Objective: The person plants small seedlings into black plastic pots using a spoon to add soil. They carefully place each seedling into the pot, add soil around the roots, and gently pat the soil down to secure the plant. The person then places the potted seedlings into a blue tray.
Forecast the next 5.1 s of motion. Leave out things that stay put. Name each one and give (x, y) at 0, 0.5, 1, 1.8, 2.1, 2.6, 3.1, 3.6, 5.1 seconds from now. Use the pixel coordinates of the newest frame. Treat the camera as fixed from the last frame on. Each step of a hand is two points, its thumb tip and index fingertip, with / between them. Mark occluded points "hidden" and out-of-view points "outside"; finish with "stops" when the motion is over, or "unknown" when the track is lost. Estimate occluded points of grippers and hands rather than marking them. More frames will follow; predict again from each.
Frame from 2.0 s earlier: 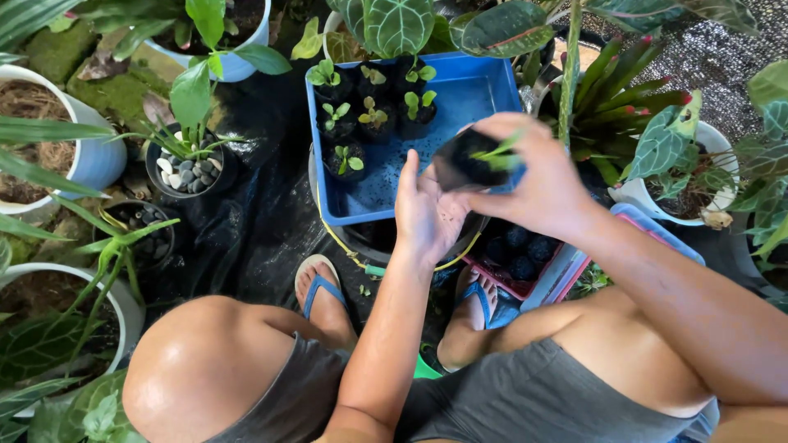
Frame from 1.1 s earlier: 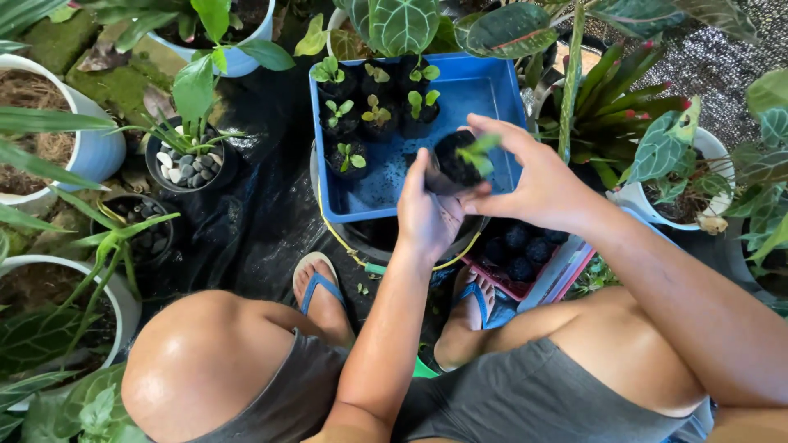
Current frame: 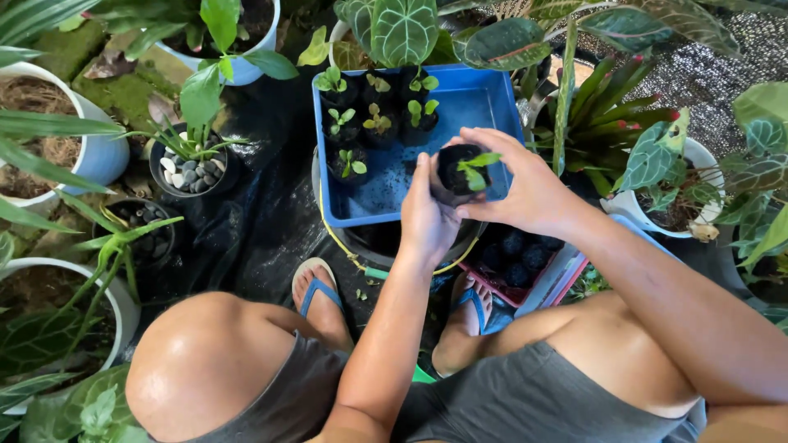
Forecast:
black plastic pot with green seedling: (459, 174) (518, 159) (459, 175) (462, 175) (517, 146) (451, 175) (570, 143) (441, 178) (320, 168)
left hand: (422, 159)/(453, 147) (402, 158)/(452, 149) (427, 163)/(459, 154) (426, 159)/(458, 158) (416, 160)/(464, 151) (415, 160)/(463, 150) (411, 157)/(456, 147) (408, 164)/(427, 141) (287, 152)/(306, 151)
right hand: (456, 216)/(462, 132) (475, 211)/(504, 114) (461, 217)/(468, 142) (460, 218)/(466, 138) (489, 184)/(525, 103) (474, 217)/(478, 136) (523, 184)/(587, 83) (451, 220)/(468, 133) (511, 158)/(517, 158)

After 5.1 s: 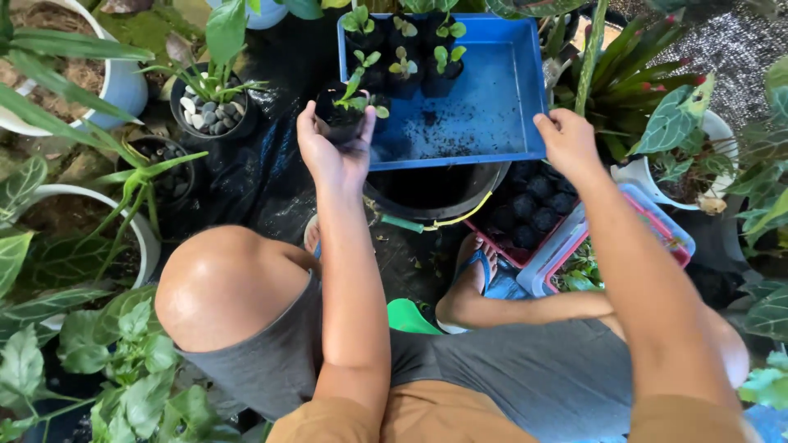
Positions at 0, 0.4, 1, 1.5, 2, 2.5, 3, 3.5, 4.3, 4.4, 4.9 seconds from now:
black plastic pot with green seedling: (340, 113) (339, 126) (357, 132) (426, 141) (418, 141) (404, 142) (411, 139) (401, 132) (387, 127) (388, 124) (402, 118)
left hand: (308, 92)/(326, 94) (309, 111)/(325, 110) (328, 109)/(350, 107) (406, 119)/(424, 125) (398, 116)/(417, 124) (383, 118)/(407, 118) (391, 117)/(416, 118) (380, 115)/(410, 106) (365, 116)/(394, 101) (367, 115)/(396, 102) (367, 97)/(390, 112)
right hand: (535, 121)/(541, 123) (542, 108)/(544, 116) (548, 102)/(548, 116) (436, 182)/(445, 185) (444, 157)/(442, 157) (458, 195)/(457, 195) (457, 199)/(455, 190) (462, 179)/(456, 177) (446, 183)/(443, 189) (456, 176)/(449, 186) (477, 168)/(468, 179)

